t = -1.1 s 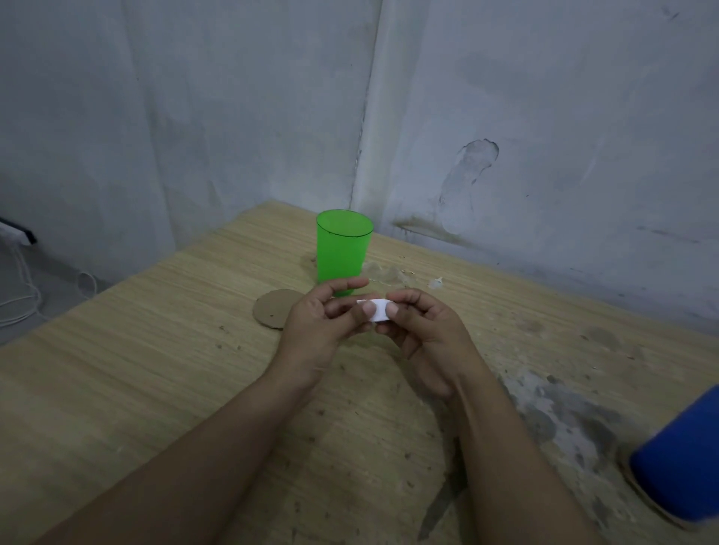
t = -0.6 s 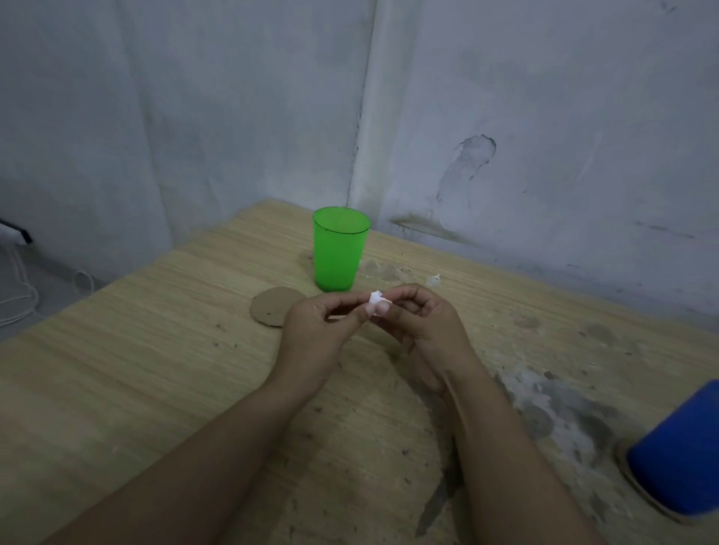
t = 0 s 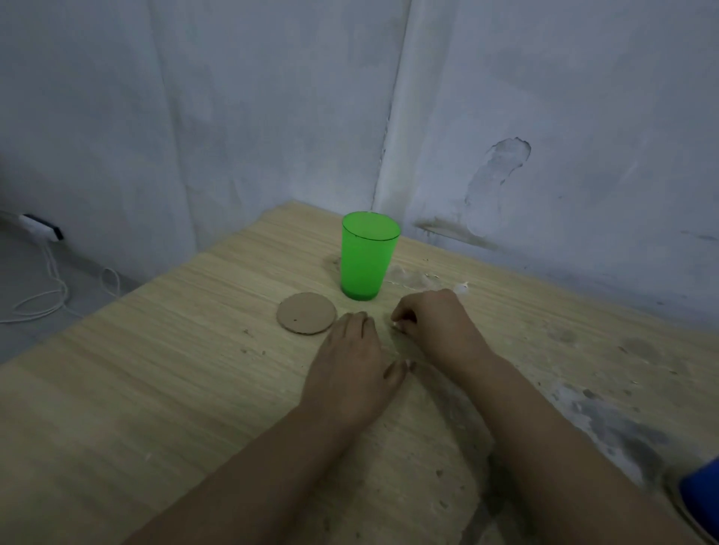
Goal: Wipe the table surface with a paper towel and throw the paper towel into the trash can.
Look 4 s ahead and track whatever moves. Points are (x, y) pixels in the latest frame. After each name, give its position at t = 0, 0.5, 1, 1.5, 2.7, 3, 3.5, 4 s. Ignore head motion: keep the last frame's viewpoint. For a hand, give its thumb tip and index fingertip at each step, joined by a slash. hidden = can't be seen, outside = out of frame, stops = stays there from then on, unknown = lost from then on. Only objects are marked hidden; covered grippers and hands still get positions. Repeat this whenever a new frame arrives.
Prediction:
small white paper towel: (395, 324) (393, 324) (388, 326) hidden (508, 426) outside hidden hidden
left hand: (409, 350)/(371, 304) (409, 352)/(369, 302) (410, 356)/(369, 304) (411, 356)/(370, 305) (493, 471)/(516, 405) outside unknown
right hand: (402, 316)/(392, 314) (404, 321)/(394, 319) (401, 318)/(385, 319) (400, 312)/(388, 316) (522, 438)/(506, 398) outside unknown

